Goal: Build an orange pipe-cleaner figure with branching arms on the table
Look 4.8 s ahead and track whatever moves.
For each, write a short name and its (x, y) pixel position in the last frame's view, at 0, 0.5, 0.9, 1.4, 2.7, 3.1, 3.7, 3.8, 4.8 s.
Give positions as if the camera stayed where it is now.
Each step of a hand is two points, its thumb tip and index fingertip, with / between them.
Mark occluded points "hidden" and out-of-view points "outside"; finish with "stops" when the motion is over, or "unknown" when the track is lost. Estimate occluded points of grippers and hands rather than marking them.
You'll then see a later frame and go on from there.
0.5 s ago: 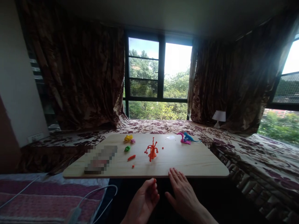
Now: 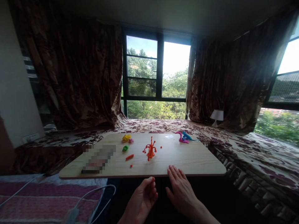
right hand: (171, 190)/(170, 170) (180, 169)/(176, 169) (169, 148)/(167, 148) (166, 160)/(162, 159) (173, 181)/(171, 167) (177, 183)/(176, 166) (175, 188)/(171, 170) (173, 187)/(168, 169) (176, 189)/(169, 170)

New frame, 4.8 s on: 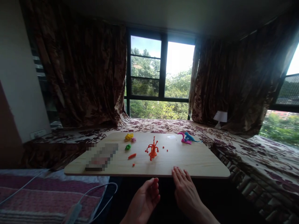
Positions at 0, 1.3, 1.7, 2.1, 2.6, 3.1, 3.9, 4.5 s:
small orange clay ball: (164, 147) (164, 147) (163, 146) (166, 152) (172, 162) hidden hidden hidden
right hand: (178, 190)/(171, 170) (167, 145)/(164, 144) (165, 146)/(164, 146) (159, 177)/(155, 178) (174, 166)/(171, 167) (177, 175)/(173, 167) (171, 181)/(172, 163) (175, 186)/(174, 166)

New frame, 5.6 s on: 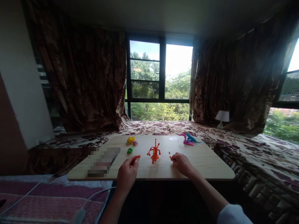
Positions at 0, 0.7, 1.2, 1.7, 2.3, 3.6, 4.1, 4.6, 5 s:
thick orange clay roll: (137, 158) (142, 173) (157, 178) (157, 179) (135, 157) stops
left hand: (137, 160)/(138, 157) (143, 173)/(142, 170) (156, 178)/(158, 177) (155, 179)/(156, 178) (136, 158)/(136, 157) (163, 197)/(167, 179) stops
right hand: (176, 161)/(173, 163) (167, 155)/(165, 154) (161, 181)/(156, 179) (163, 174)/(161, 175) (181, 170)/(177, 171) (177, 193)/(172, 171) (179, 196)/(172, 174) (177, 198)/(171, 175) (179, 190)/(173, 170)

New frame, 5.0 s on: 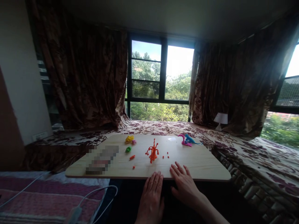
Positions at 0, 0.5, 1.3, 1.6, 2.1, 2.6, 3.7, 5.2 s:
thin orange clay strand: hidden (175, 168) (165, 172) (164, 171) (160, 173) (159, 173) (161, 174) (175, 165)
left hand: (158, 196)/(165, 176) (158, 195)/(165, 176) (161, 176)/(161, 168) (160, 174)/(162, 172) (159, 173)/(161, 169) (158, 172)/(160, 169) (158, 173)/(160, 172) (143, 163)/(143, 162)
right hand: (175, 188)/(169, 169) (185, 178)/(176, 159) (169, 172)/(166, 170) (164, 175)/(162, 168) (163, 174)/(160, 174) (162, 174)/(160, 174) (164, 174)/(162, 175) (176, 166)/(173, 166)

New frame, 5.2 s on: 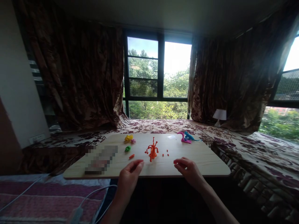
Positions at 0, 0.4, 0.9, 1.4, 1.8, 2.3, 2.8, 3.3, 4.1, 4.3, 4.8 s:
small orange clay ball: (168, 154) (168, 154) (168, 154) (168, 154) (168, 154) (168, 154) (168, 154) (165, 153) (159, 153) stops
thin orange clay strand: (175, 164) (166, 158) (156, 145) (156, 146) (156, 146) hidden hidden hidden hidden hidden hidden
short orange clay piece: (142, 162) (127, 158) stops
left hand: (142, 162)/(142, 161) (130, 158)/(130, 157) (147, 150)/(149, 154) (151, 147)/(152, 153) (154, 147)/(152, 154) (153, 149)/(152, 154) (150, 146)/(149, 153) (157, 159)/(156, 158) (157, 152)/(158, 155) stops
right hand: (176, 164)/(173, 164) (168, 159)/(166, 160) (156, 148)/(154, 148) (156, 149)/(153, 151) (155, 150)/(153, 152) (167, 153)/(164, 150) (171, 153)/(169, 153) (167, 153)/(164, 153) (159, 153)/(157, 153) (159, 152)/(157, 154) (159, 154)/(156, 156)

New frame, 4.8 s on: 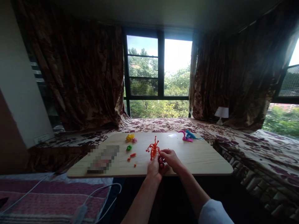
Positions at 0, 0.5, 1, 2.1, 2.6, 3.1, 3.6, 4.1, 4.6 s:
short orange clay piece: (128, 160) (128, 160) (128, 160) (128, 159) (159, 178) (176, 162) (176, 161) hidden hidden
left hand: (159, 151)/(161, 156) (160, 152)/(161, 156) (157, 157)/(161, 159) (132, 158)/(132, 160) (159, 176)/(162, 181) (166, 174)/(165, 165) (165, 164)/(160, 156) (160, 168)/(156, 159) (159, 176)/(156, 163)
right hand: (160, 153)/(158, 155) (161, 153)/(159, 156) (163, 153)/(160, 154) (170, 156)/(167, 154) (162, 181)/(159, 180) (178, 163)/(175, 160) (179, 162)/(175, 160) (178, 168)/(171, 164) (175, 188)/(171, 165)

